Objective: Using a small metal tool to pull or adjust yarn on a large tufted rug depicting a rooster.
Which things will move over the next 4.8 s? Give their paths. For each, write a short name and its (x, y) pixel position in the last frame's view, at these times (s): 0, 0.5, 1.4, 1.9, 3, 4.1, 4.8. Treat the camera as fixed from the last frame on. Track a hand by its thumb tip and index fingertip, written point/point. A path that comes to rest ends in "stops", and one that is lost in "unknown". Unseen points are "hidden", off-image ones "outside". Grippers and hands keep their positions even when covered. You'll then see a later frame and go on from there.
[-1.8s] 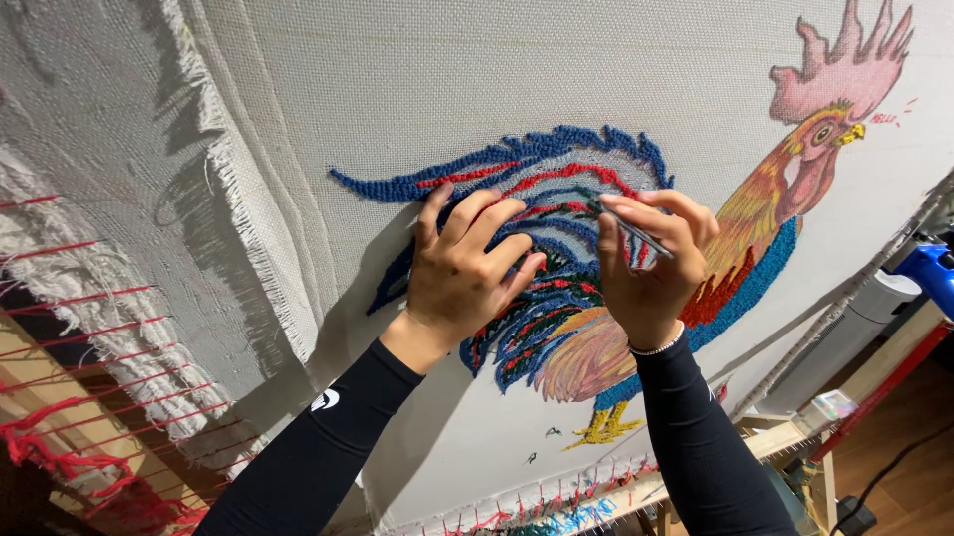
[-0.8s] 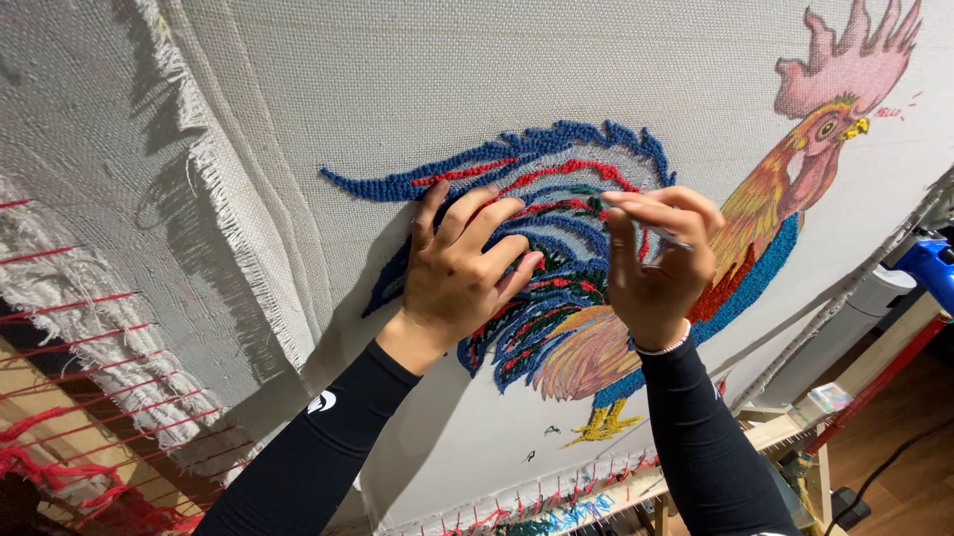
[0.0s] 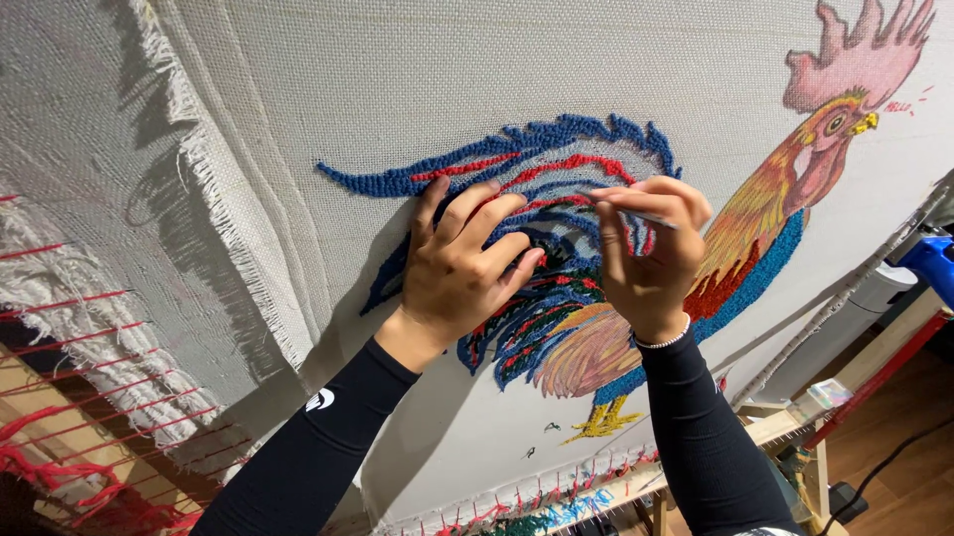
small metal tweezers: (632, 210) (586, 236) (579, 238) (587, 236) (596, 227) stops
left hand: (540, 252)/(520, 244) (537, 253)/(518, 244) (534, 252)/(514, 243) (534, 254)/(513, 245) (558, 293)/(521, 258) stops
right hand: (600, 206)/(607, 199) (566, 229)/(570, 220) (558, 232)/(561, 221) (564, 232)/(567, 223) (573, 226)/(577, 216) stops

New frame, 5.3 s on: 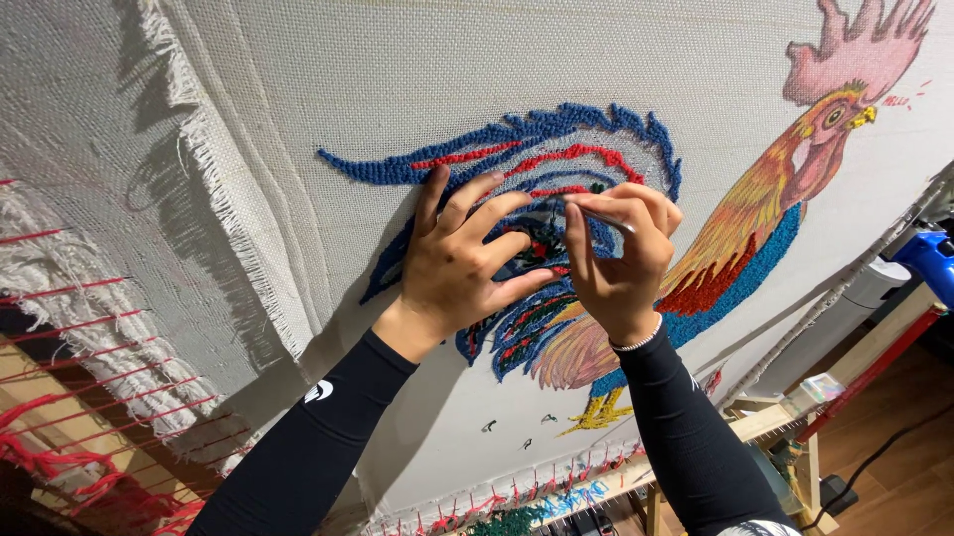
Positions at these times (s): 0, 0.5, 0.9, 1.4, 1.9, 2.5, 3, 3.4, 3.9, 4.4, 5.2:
small metal tweezers: (599, 214) (598, 219) (598, 217) (607, 226) (606, 222) (602, 223) (607, 249) (613, 227) (600, 219) (608, 217) (611, 225)
right hand: (570, 210)/(577, 203) (569, 215)/(580, 203) (569, 212)/(578, 204) (574, 217)/(586, 205) (576, 211)/(583, 204) (573, 214)/(584, 200) (569, 242)/(574, 234) (580, 215)/(588, 205) (574, 210)/(580, 200) (581, 211)/(588, 199) (586, 217)/(594, 207)

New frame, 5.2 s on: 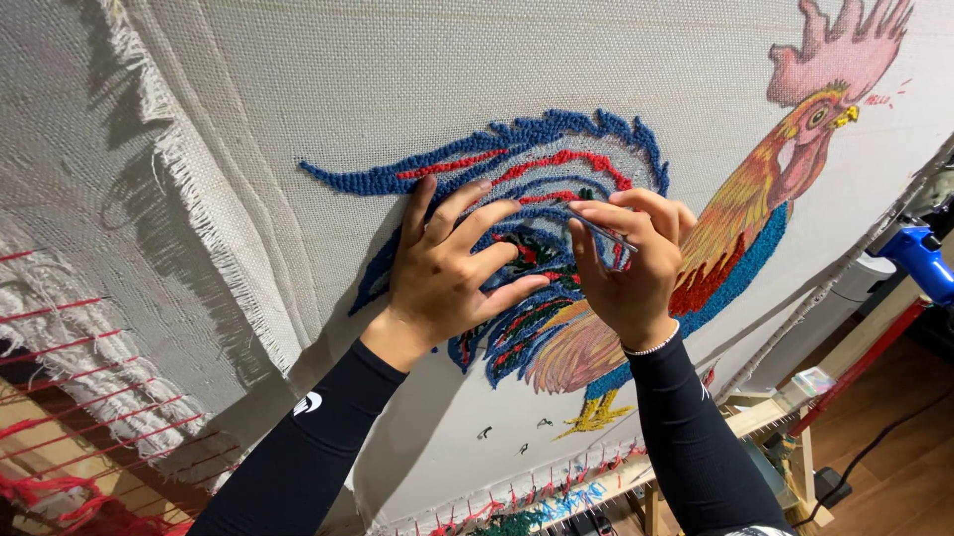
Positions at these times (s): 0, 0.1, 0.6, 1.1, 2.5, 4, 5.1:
small metal tweezers: (601, 228) (600, 226) (597, 218) (641, 225) (633, 223) (648, 236) (641, 226)
right hand: (576, 221)/(584, 210) (575, 218)/(585, 208) (572, 213)/(579, 206) (606, 213)/(614, 202) (605, 210)/(611, 203) (616, 218)/(625, 213) (609, 218)/(617, 209)

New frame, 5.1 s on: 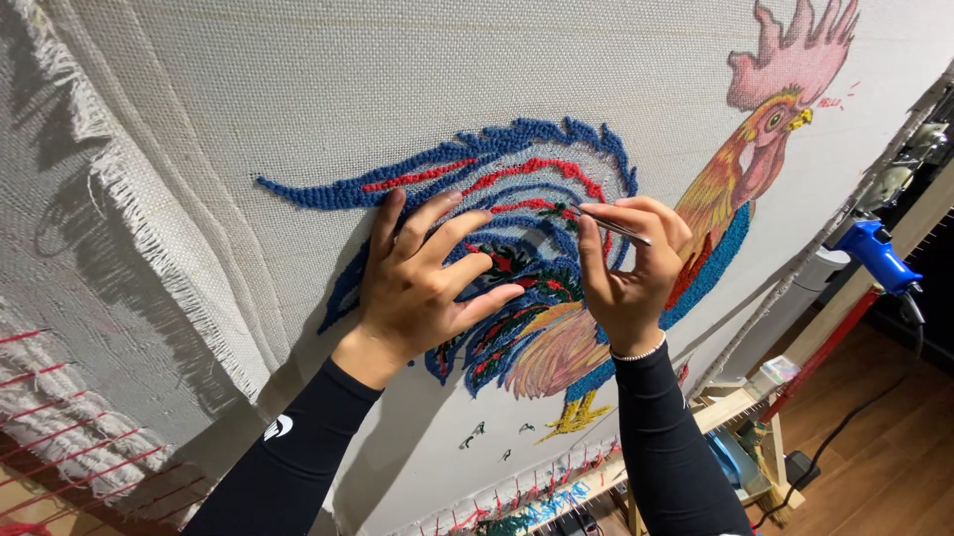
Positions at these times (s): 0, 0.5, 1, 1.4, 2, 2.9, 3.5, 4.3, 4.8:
small metal tweezers: (614, 228) (600, 233) (608, 237) (607, 234) (597, 232) (604, 227) (645, 228) (620, 215) (602, 222)
right hand: (583, 222)/(590, 212) (577, 215)/(581, 207) (579, 222)/(585, 212) (584, 217)/(589, 214) (573, 221)/(577, 211) (577, 222)/(581, 209) (604, 218)/(609, 209) (590, 218)/(594, 206) (573, 219)/(579, 205)

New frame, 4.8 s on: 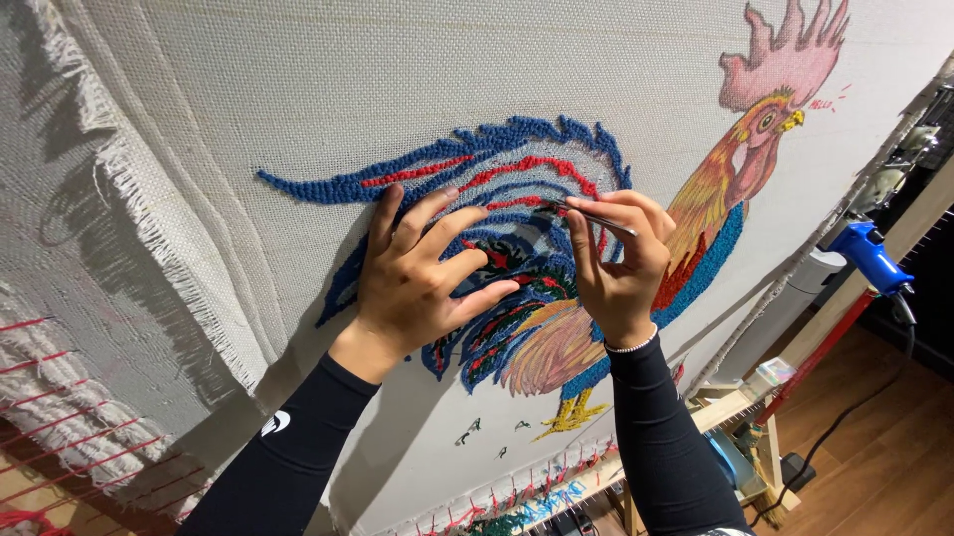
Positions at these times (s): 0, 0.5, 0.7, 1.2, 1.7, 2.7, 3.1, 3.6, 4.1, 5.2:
small metal tweezers: (598, 219) (591, 219) (597, 225) (575, 268) (603, 236) (614, 263) (595, 241) (600, 235) (594, 238) (592, 235)
left hand: (512, 288)/(478, 265) (513, 288)/(476, 264) (511, 288)/(477, 265) (534, 284)/(531, 260) (546, 297)/(514, 280) (538, 260)/(526, 241) stops
right hand: (569, 216)/(575, 202) (562, 214)/(569, 205) (569, 215)/(576, 209) (541, 278)/(549, 262) (574, 236)/(585, 222) (572, 259)/(582, 246) (569, 238)/(581, 222) (570, 230)/(581, 221) (570, 235)/(580, 223) (566, 229)/(575, 215)

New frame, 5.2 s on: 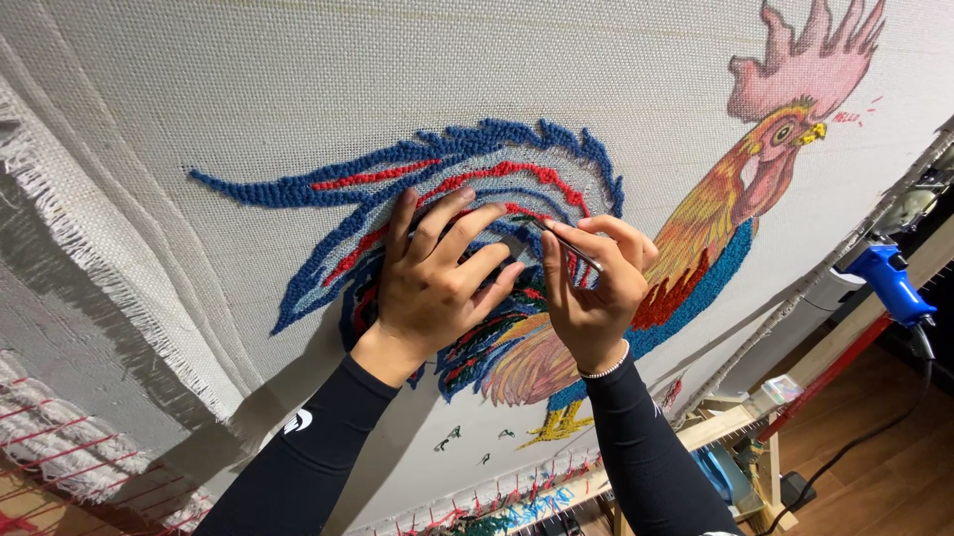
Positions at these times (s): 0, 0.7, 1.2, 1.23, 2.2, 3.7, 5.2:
small metal tweezers: (572, 246) (575, 247) (563, 245) (563, 245) (563, 245) (574, 251) (611, 265)
left hand: (520, 267)/(502, 253) (515, 266)/(500, 254) (515, 265)/(497, 253) (515, 265)/(497, 253) (516, 260)/(501, 246) (513, 249)/(492, 245) (555, 292)/(546, 255)
right hand: (546, 237)/(555, 224) (547, 239)/(555, 226) (539, 236)/(548, 218) (539, 236)/(547, 219) (537, 237)/(538, 223) (549, 245)/(555, 232) (582, 261)/(594, 244)

